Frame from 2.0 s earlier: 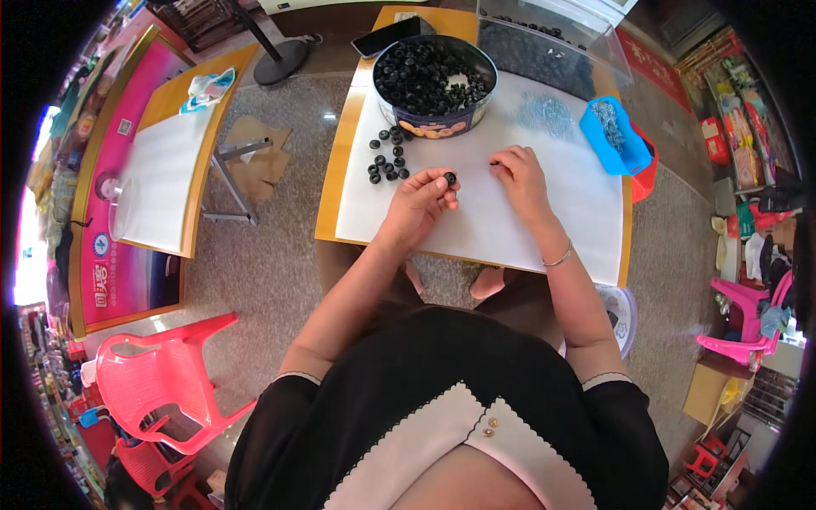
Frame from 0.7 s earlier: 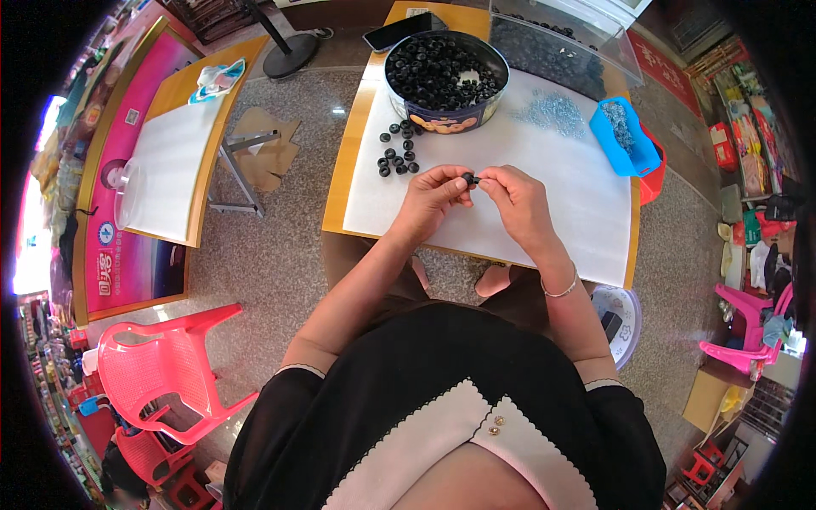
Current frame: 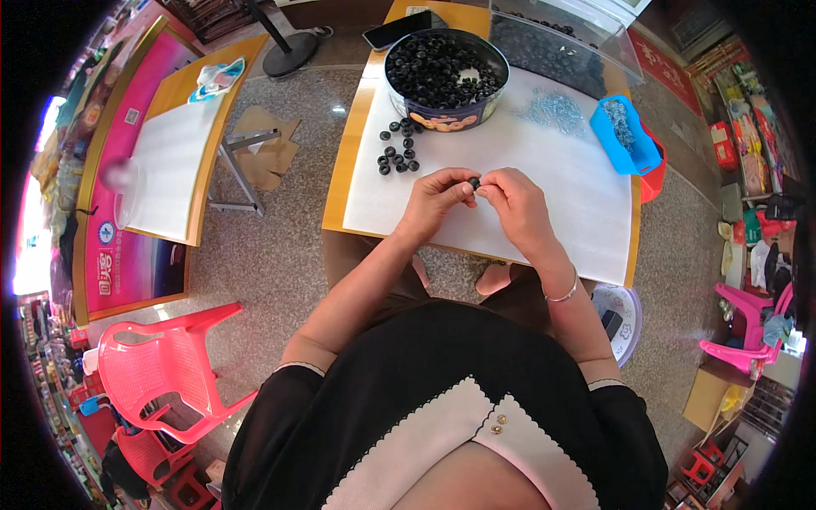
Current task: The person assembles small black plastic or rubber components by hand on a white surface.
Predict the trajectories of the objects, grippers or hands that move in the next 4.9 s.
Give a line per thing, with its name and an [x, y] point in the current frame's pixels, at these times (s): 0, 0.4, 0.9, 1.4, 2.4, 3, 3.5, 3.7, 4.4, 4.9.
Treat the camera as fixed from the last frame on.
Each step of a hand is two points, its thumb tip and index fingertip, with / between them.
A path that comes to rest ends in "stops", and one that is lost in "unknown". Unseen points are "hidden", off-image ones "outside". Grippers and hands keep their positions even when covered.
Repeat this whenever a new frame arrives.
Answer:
left hand: [469, 187]/[474, 178] [468, 186]/[460, 152] [459, 182]/[460, 154] [461, 179]/[460, 153] [458, 173]/[462, 152] [460, 175]/[468, 156] [462, 175]/[473, 163] [463, 175]/[475, 165] unknown
right hand: [487, 190]/[490, 186] [482, 195]/[472, 178] [471, 190]/[465, 174] [467, 192]/[459, 174] [471, 181]/[458, 169] [554, 65]/[555, 51] [471, 83]/[473, 79] [457, 100]/[460, 96] [458, 101]/[458, 96] [477, 146]/[470, 149]

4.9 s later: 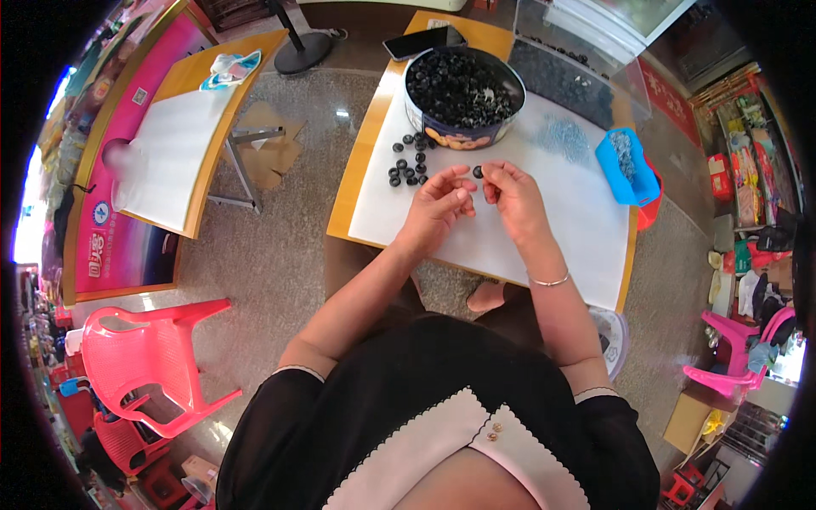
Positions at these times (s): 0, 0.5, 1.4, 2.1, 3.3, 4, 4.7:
small black ring: [478, 171] [468, 186] [477, 194] [467, 195] [453, 178] stops
left hand: [463, 189]/[467, 171] [458, 186]/[472, 181] [462, 190]/[477, 192] [460, 194]/[472, 189] [452, 179]/[457, 172] [536, 193]/[541, 186] [511, 175]/[514, 171]
right hand: [487, 168]/[480, 170] [485, 200]/[485, 186] [481, 202]/[480, 185] [571, 170]/[573, 158] [571, 175]/[569, 168] [568, 175]/[570, 166] [547, 191]/[544, 183]

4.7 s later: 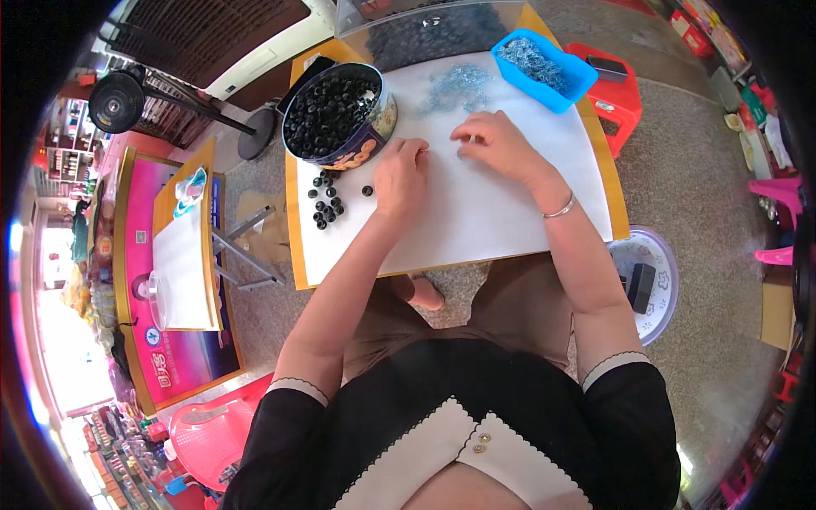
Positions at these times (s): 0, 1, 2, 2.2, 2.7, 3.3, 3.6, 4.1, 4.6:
small tangle of metal springs: hidden hidden hidden hidden [480, 124] [472, 173] [469, 177] [466, 179] [461, 177]
left hand: [424, 155]/[425, 149] [426, 176]/[422, 156] [461, 148]/[458, 140] [457, 148]/[459, 143] [439, 154]/[439, 143] [464, 175]/[466, 170] [461, 177]/[469, 176] [456, 177]/[465, 175] [450, 177]/[460, 178]
right hand: [469, 148]/[461, 142] [472, 134]/[466, 127] [474, 131]/[467, 126] [480, 131]/[471, 125] [485, 131]/[473, 122] [475, 177]/[469, 167] [476, 186]/[472, 176] [468, 183]/[468, 174] [466, 184]/[465, 176]

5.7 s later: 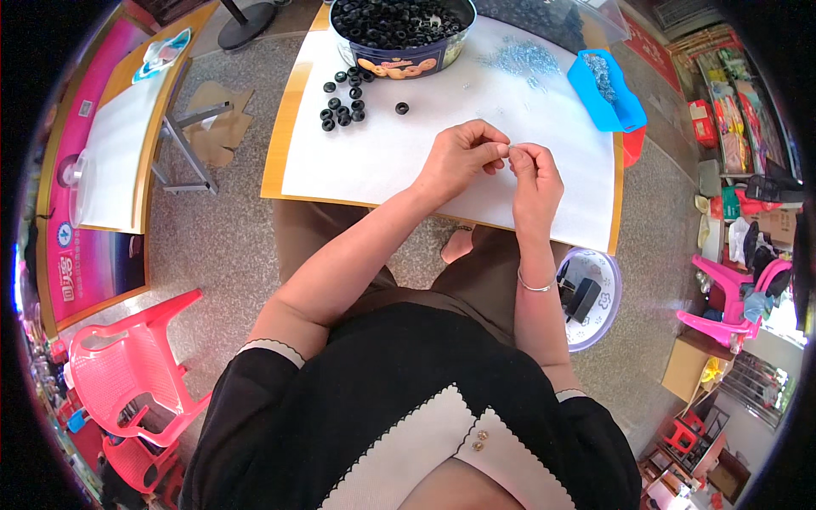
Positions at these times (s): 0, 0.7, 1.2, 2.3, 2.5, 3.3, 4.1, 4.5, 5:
left hand: [503, 147]/[504, 147] [504, 143]/[505, 150] [494, 133]/[498, 137] [503, 147]/[505, 153] [505, 148]/[507, 153] [508, 155]/[509, 147] [506, 147]/[506, 151] stops
right hand: [517, 150]/[516, 150] [519, 151]/[518, 149] [530, 159]/[531, 148] [516, 154]/[517, 147] [517, 155]/[515, 147] [523, 154]/[513, 159] [518, 157]/[518, 153] [534, 149]/[530, 147] [551, 156]/[558, 146]

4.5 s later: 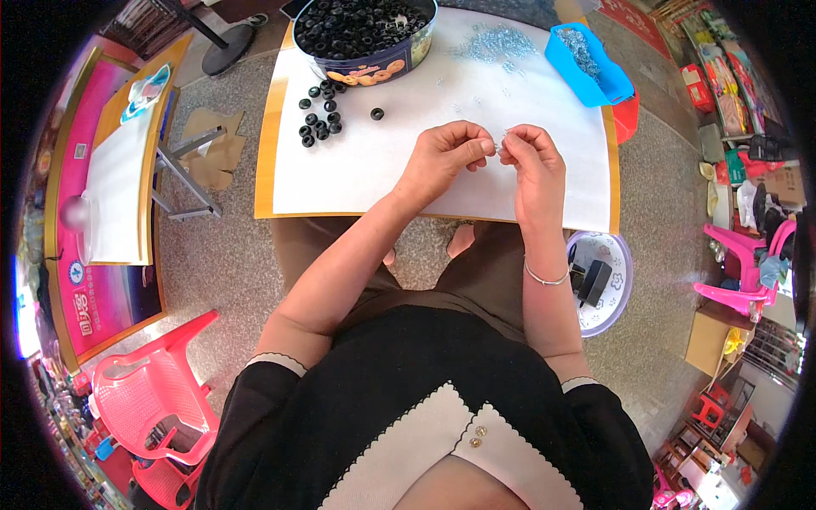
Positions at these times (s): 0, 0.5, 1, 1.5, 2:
right hand: [514, 136]/[511, 134] [539, 141]/[544, 129] [512, 140]/[501, 147] [506, 148]/[508, 144] [550, 154]/[557, 146]

